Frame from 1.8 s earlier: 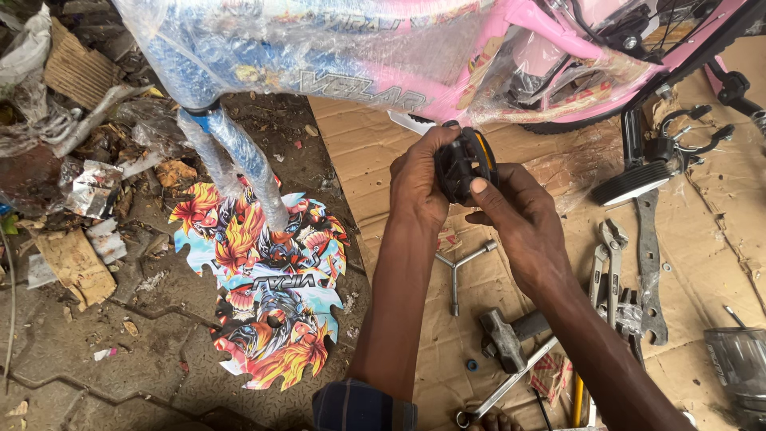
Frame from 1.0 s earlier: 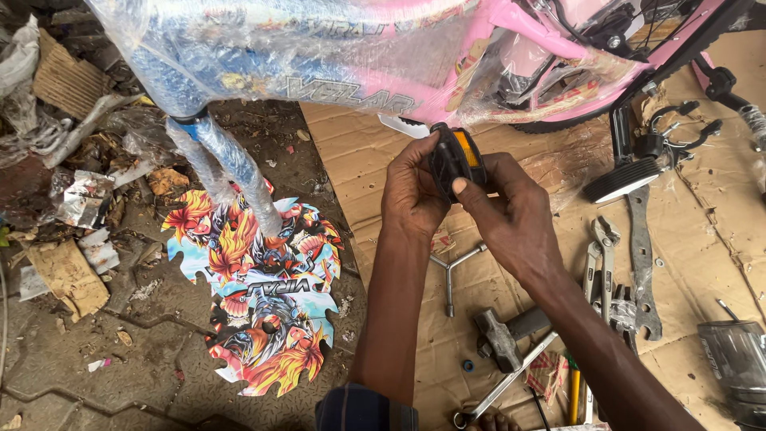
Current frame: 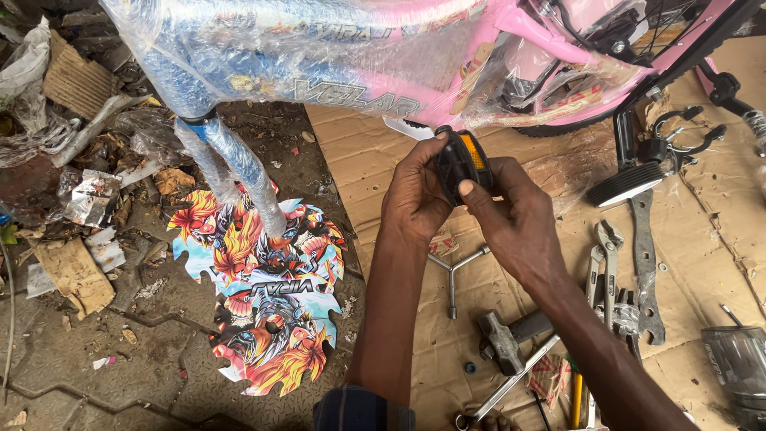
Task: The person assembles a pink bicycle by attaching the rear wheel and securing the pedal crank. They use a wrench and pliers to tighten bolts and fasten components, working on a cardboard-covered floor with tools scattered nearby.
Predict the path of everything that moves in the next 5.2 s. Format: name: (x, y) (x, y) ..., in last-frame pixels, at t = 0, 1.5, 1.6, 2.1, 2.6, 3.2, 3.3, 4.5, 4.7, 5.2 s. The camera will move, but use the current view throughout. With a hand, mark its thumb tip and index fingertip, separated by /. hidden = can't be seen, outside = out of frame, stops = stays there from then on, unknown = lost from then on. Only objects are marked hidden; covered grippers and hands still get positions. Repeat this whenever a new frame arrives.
long flat steel spanner: (645, 263) (645, 263) (645, 263) (645, 263) (645, 263) (646, 250) (651, 258) (568, 116) (556, 127) (556, 73)
left hand: (439, 138)/(451, 139) (436, 139)/(457, 133) (434, 145)/(458, 137) (445, 135)/(443, 143) (437, 141)/(443, 138) (482, 140)/(452, 120) (485, 142)/(457, 122) stops
right hand: (466, 187)/(474, 179) (454, 197)/(474, 161) (454, 201)/(468, 161) (465, 207)/(449, 172) (453, 202)/(486, 156) (632, 239)/(662, 237) (631, 249)/(661, 248) (603, 95)/(570, 99) (587, 105)/(560, 106) (599, 32)/(582, 43)

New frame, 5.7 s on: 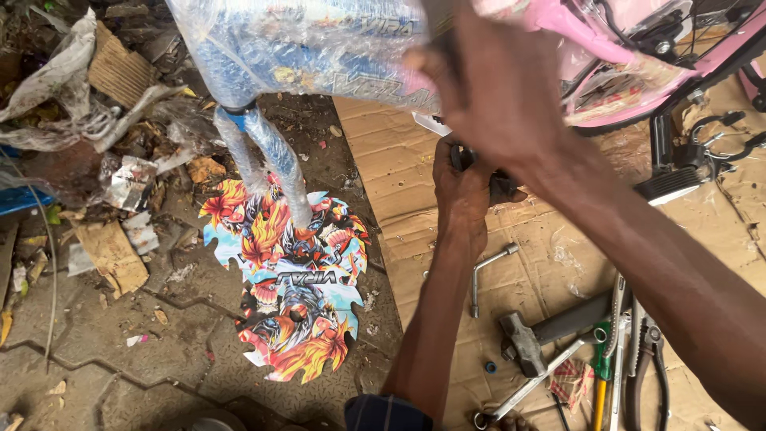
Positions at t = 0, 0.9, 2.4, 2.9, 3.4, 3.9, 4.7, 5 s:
black pedal with orange reflector: (493, 177) (491, 164) (500, 162) (498, 165) hidden hidden (502, 165) (502, 169)
long flat steel spanner: (440, 26) (611, 63) (285, 176) (630, 82) (575, 65) (464, 30) (617, 103) (621, 96)
left hand: (493, 142)/(477, 134) (501, 146)/(473, 134) (507, 144)/(485, 130) (510, 147)/(479, 133) (515, 143)/(496, 133) (498, 152)/(489, 142) (513, 152)/(483, 142) (514, 147)/(480, 139)
right hand: (416, 68)/(430, 34) (661, 25)/(634, 36) (350, 190)/(348, 181) (673, 52)/(641, 63) (424, 149)/(426, 148) (437, 61)/(451, 50) (631, 86)/(598, 100) (624, 76)/(594, 88)

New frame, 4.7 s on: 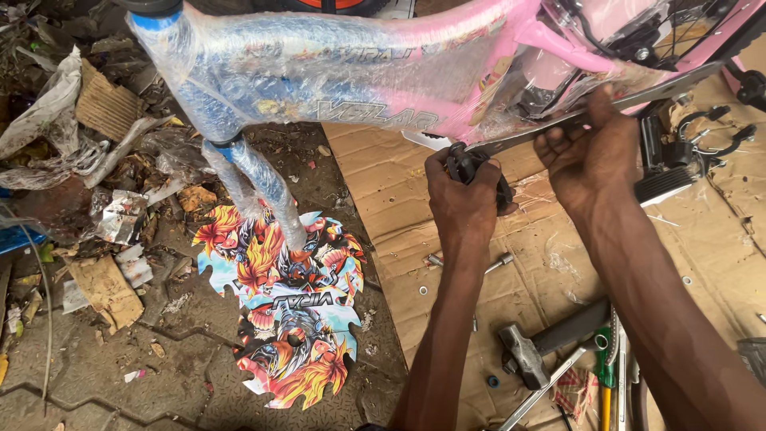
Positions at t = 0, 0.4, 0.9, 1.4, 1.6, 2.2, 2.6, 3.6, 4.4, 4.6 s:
long flat steel spanner: (595, 111) (597, 105) (384, 211) (542, 56) (581, 87) (492, 102) (349, 217) (554, 114) (415, 111) (536, 91)
left hand: (494, 165)/(465, 155) (495, 159)/(462, 152) (482, 159)/(484, 152) (487, 164)/(460, 146) (487, 162)/(461, 149) (488, 159)/(463, 154) (484, 156)/(482, 151) (493, 165)/(467, 155) (493, 158)/(476, 147) (494, 158)/(471, 148)
right hand: (608, 94)/(577, 108) (600, 85)/(571, 98) (364, 227)/(372, 225) (504, 84)/(515, 40) (611, 52)/(597, 60) (474, 101)/(479, 78) (340, 240)/(334, 228) (586, 87)/(580, 82) (415, 151)/(406, 133) (604, 43)/(595, 62)

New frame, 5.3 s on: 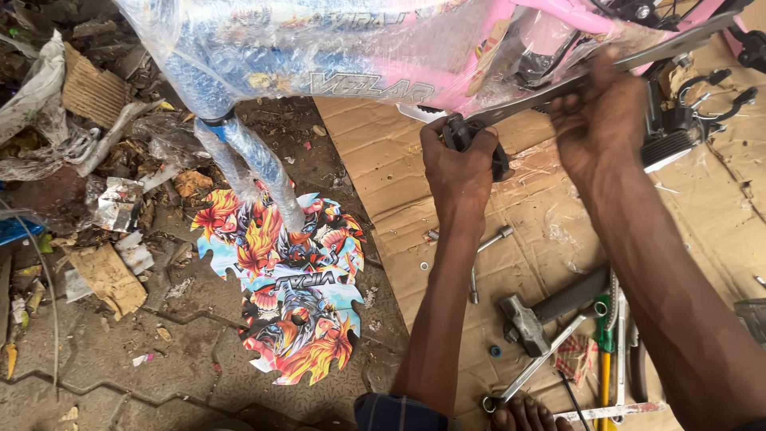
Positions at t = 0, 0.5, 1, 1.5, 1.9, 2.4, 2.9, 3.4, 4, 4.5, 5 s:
long flat steel spanner: (598, 74) (462, 106) (283, 147) (620, 56) (598, 64) (504, 41) (279, 202) (596, 54) (572, 68) (366, 186) (299, 241)
left hand: (490, 133)/(461, 124) (496, 124)/(484, 120) (495, 125)/(477, 119) (496, 134)/(470, 124) (488, 135)/(453, 124) (485, 128)/(459, 128) (487, 130)/(471, 118) (495, 130)/(468, 122) (500, 131)/(472, 125) (491, 127)/(496, 126) (486, 130)/(472, 122)
right hand: (604, 52)/(589, 63) (377, 153)/(357, 141) (326, 188)/(298, 152) (632, 30)/(643, 18) (616, 27)/(622, 20) (478, 62)/(461, 49) (315, 188)/(299, 192) (630, 22)/(653, 7) (602, 35)/(630, 27) (370, 198)/(357, 187) (312, 247)/(282, 245)

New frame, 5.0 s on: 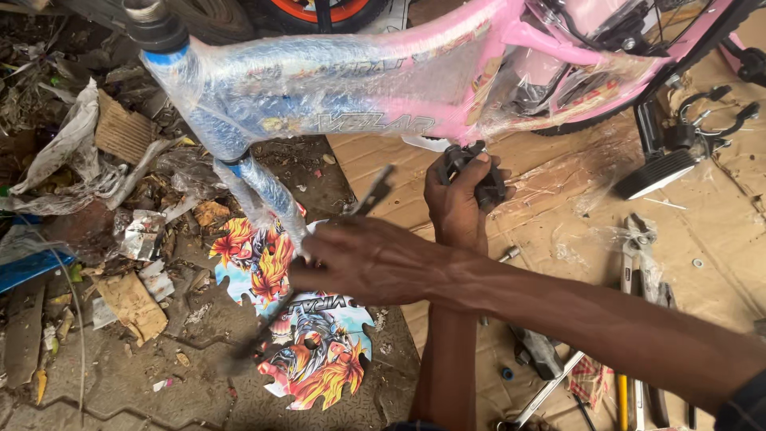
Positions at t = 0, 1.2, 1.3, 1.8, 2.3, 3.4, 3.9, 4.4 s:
black pedal with orange reflector: (479, 176) (475, 179) (475, 180) (473, 176) (521, 157) (564, 139) stops
long flat steel spanner: (311, 266) (364, 201) (368, 196) (326, 158) (507, 68) (464, 179) (467, 175) (420, 168)
pink and blue plastic-wrapped bicycle: (450, 84) (450, 84) (450, 84) (450, 84) (473, 87) (506, 60) (501, 65) (496, 65)
left hand: (480, 161)/(468, 154) (480, 162)/(470, 154) (479, 164)/(475, 156) (473, 169)/(474, 161) (556, 151)/(543, 135) (554, 126)/(568, 106) (555, 127)/(565, 113) (558, 122)/(567, 113)
right hand: (323, 272)/(296, 270) (392, 152)/(369, 127) (353, 209)/(332, 192) (344, 173)/(320, 148) (488, 79)/(505, 66) (434, 210)/(434, 207) (445, 205)/(446, 195) (449, 173)/(427, 158)

